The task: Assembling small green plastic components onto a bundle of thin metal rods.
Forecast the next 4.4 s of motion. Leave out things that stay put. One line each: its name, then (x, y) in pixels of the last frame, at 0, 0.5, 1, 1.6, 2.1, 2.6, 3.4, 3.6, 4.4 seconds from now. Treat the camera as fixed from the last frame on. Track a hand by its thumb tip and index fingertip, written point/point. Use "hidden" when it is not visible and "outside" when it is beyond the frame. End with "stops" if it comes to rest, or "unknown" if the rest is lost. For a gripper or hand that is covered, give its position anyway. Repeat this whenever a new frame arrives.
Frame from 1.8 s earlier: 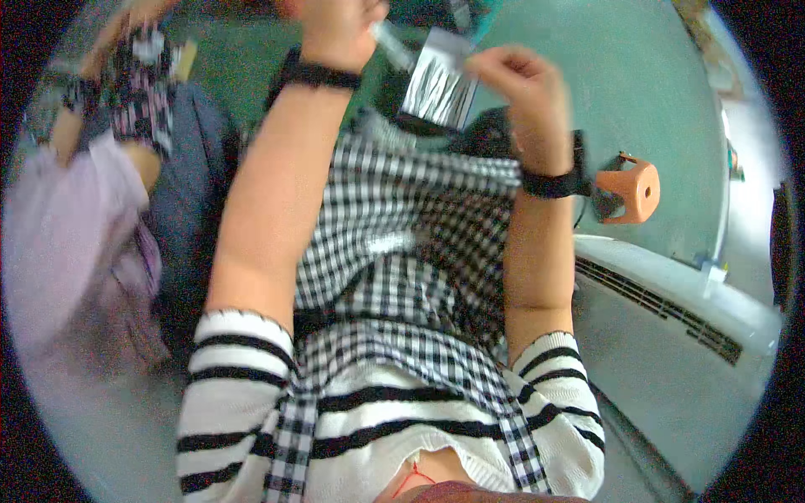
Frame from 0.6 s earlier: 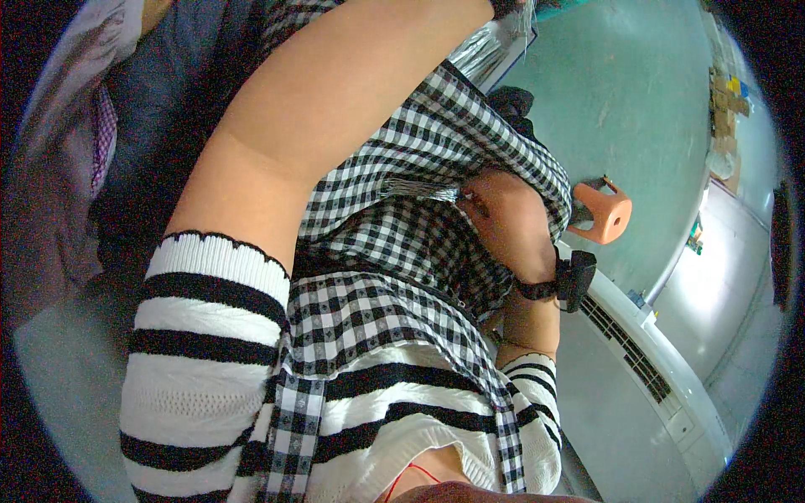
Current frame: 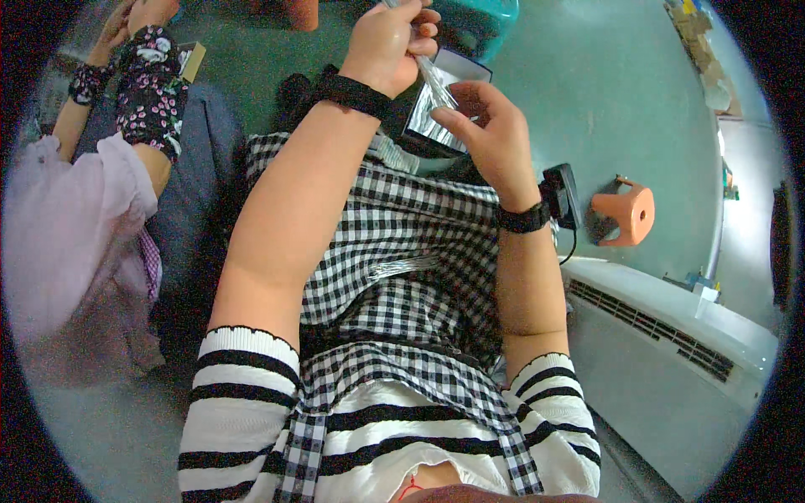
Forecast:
bundle of thin silver rods: (410, 45) (407, 33) (413, 25) (416, 9) (415, 9) (420, 5) (423, 9) (441, 10) (457, 15)
left hand: (418, 0)/(430, 3) outside (418, 1)/(436, 7) outside outside/(439, 0) outside/(447, 6) (434, 3)/(453, 12) (450, 13)/(464, 24) (463, 21)/(476, 30)
right hand: (439, 112)/(452, 96) (428, 111)/(423, 121) (421, 120)/(426, 111) (442, 104)/(444, 102) (437, 113)/(454, 95) (430, 113)/(444, 94) (430, 112)/(461, 86) (432, 103)/(469, 81) (441, 93)/(477, 82)

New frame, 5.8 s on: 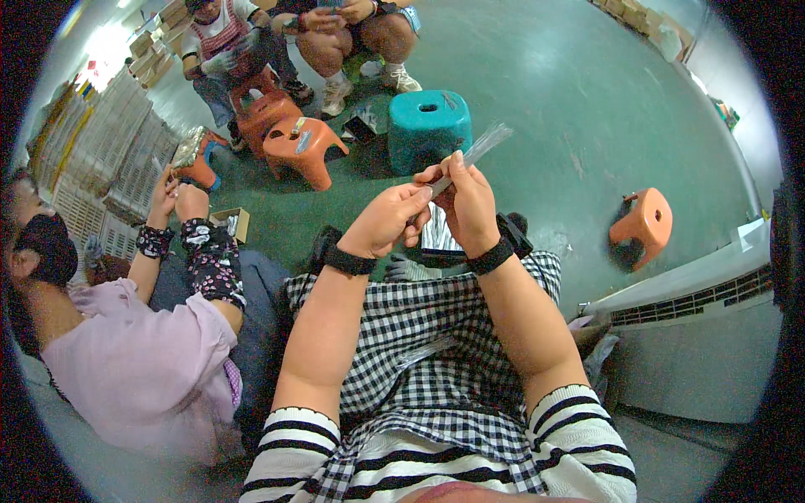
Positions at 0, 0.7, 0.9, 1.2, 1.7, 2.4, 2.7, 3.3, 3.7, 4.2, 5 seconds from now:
bundle of thin silver rods: (460, 166) (470, 164) (469, 163) (471, 163) (466, 165) (464, 166) (459, 165) (437, 156) (413, 151) (424, 157) (437, 158)
few thin silver rods: hidden hidden hidden hidden hidden hidden hidden hidden (437, 167) (447, 162) (459, 156)
left hand: (428, 189)/(429, 207) (416, 180)/(427, 191) (409, 176)/(425, 187) (409, 173)/(427, 186) (409, 172)/(430, 184) (418, 182)/(431, 192) (416, 178)/(430, 192) (420, 186)/(424, 195) (407, 178)/(411, 189) (407, 180)/(414, 193) (413, 183)/(417, 199)
right hand: (462, 153)/(445, 167) (475, 146)/(461, 161) (477, 146)/(462, 161) (477, 145)/(461, 157) (472, 147)/(456, 159) (466, 146)/(451, 164) (459, 151)/(445, 170) (434, 160)/(432, 174) (429, 166)/(435, 175) (445, 154)/(445, 162) (459, 145)/(457, 147)

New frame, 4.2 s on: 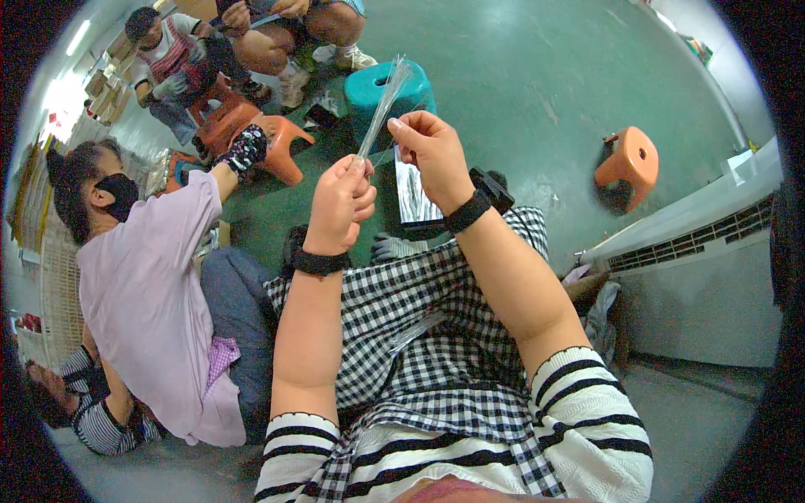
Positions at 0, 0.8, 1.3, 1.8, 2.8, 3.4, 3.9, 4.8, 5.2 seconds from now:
bundle of thin silver rods: (372, 131) (385, 128) (372, 126) (369, 127) (366, 123) (367, 121) (338, 124) (406, 141) (386, 151)
few thin silver rods: (398, 131) (409, 121) (404, 131) (410, 126) (399, 130) (390, 146) (420, 116) (406, 132) (386, 155)
left hand: (359, 158)/(369, 170) (365, 160)/(373, 176) (359, 158)/(367, 173) (356, 158)/(364, 173) (355, 158)/(362, 172) (354, 156)/(364, 170) (336, 154)/(345, 165) (406, 164)/(414, 173) (394, 158)/(406, 159)
right hand: (393, 123)/(396, 131) (406, 111)/(406, 113) (413, 116)/(413, 112) (422, 109)/(430, 90) (409, 117)/(405, 119) (391, 130)/(388, 138) (434, 103)/(430, 111) (407, 123)/(392, 127) (386, 146)/(374, 152)

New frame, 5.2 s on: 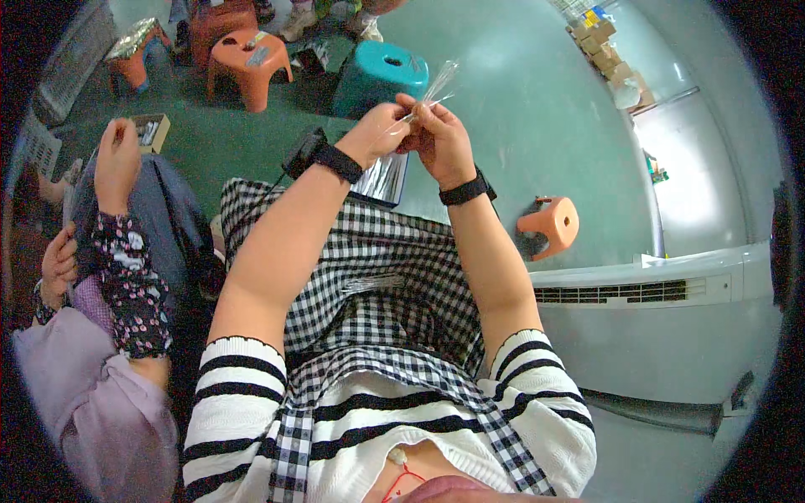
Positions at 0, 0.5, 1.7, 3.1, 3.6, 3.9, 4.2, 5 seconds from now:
bundle of thin silver rods: (416, 111) (362, 75) (299, 48) (394, 92) (398, 91) (396, 87) (394, 86) (415, 97)
few thin silver rods: (418, 113) (419, 104) (363, 108) (394, 115) (405, 115) (409, 111) (409, 109) (425, 120)
left hand: (418, 120)/(423, 127) (381, 79)/(377, 91) (327, 51)/(323, 47) (402, 117)/(397, 120) (407, 117)/(403, 122) (406, 113)/(403, 117) (404, 114)/(402, 117) (420, 125)/(418, 130)
right hand: (423, 107)/(407, 106) (435, 97)/(424, 100) (379, 142)/(382, 145) (405, 108)/(405, 110) (410, 105)/(407, 110) (422, 99)/(416, 105) (427, 99)/(421, 87) (430, 111)/(425, 110)

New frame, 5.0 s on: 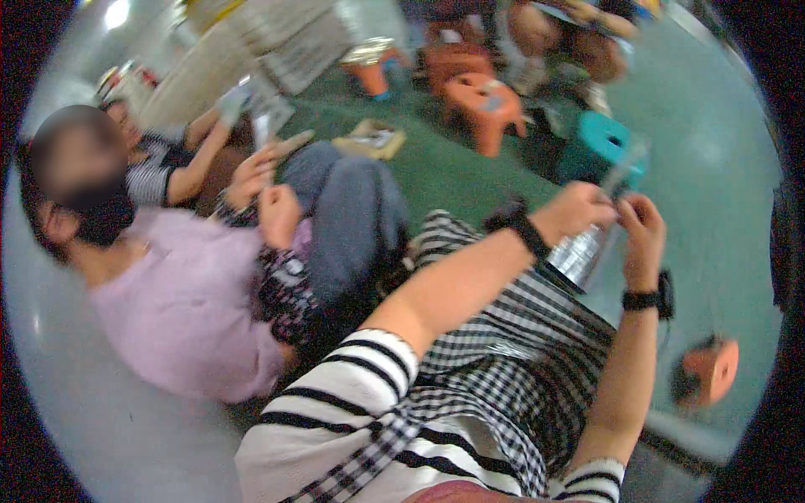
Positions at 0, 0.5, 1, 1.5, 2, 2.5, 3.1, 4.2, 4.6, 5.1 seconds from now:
bundle of thin silver rods: (611, 184) (606, 182) (605, 181) (593, 169) (598, 170) (607, 172) (581, 151) (567, 157) (568, 147) (552, 135)
few thin silver rods: (618, 210) (644, 203) (651, 199) (623, 184) (615, 193) (619, 208) (607, 196) (591, 175) (600, 191) (587, 175)
left hand: (611, 215)/(610, 219) (613, 213)/(608, 215) (612, 210)/(608, 213) (600, 193)/(597, 193) (604, 196)/(600, 198) (605, 200)/(604, 197) (591, 174)/(585, 180) (596, 169)/(591, 177) (595, 167)/(593, 176) (586, 161)/(582, 162)
right hand: (623, 201)/(619, 199) (688, 201)/(685, 197) (696, 205)/(690, 201) (658, 195)/(661, 184) (627, 199)/(628, 192) (643, 188)/(637, 189) (625, 200)/(627, 193) (606, 196)/(607, 194) (613, 201)/(608, 198) (601, 195)/(598, 205)

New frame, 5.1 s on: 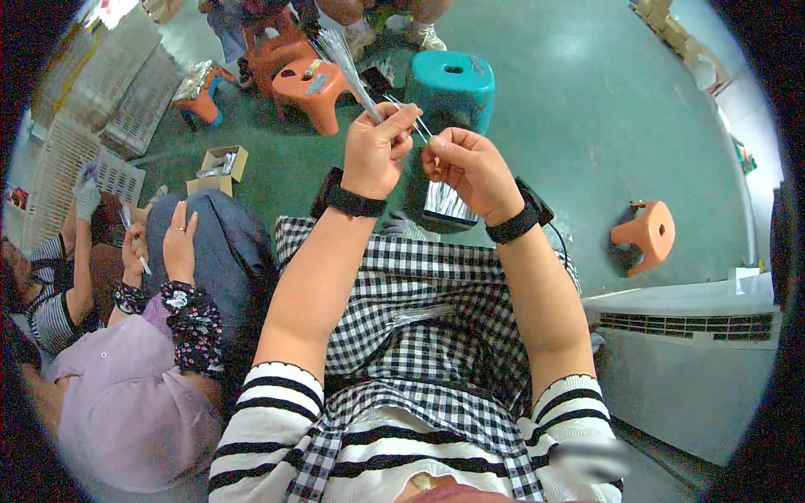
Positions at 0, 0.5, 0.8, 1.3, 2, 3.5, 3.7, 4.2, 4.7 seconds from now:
bundle of thin silver rods: (365, 98) (355, 101) (381, 98) (382, 97) (378, 95) (354, 98) (360, 100) (351, 102) (350, 101)
few thin silver rods: (416, 123) (413, 123) (437, 129) (435, 132) (428, 129) (412, 130) (411, 129) (406, 132) (404, 133)
left hand: (410, 110)/(408, 112) (396, 103)/(394, 108) (418, 106)/(418, 110) (425, 106)/(416, 113) (421, 103)/(410, 112) (395, 103)/(398, 108) (394, 100)/(402, 105) (386, 97)/(390, 103) (380, 94)/(387, 102)
right hand: (439, 138)/(439, 149) (435, 139)/(431, 145) (451, 138)/(448, 146) (447, 139)/(446, 151) (434, 142)/(436, 152) (433, 140)/(417, 154) (434, 142)/(420, 159) (415, 158)/(427, 164) (420, 156)/(419, 168)

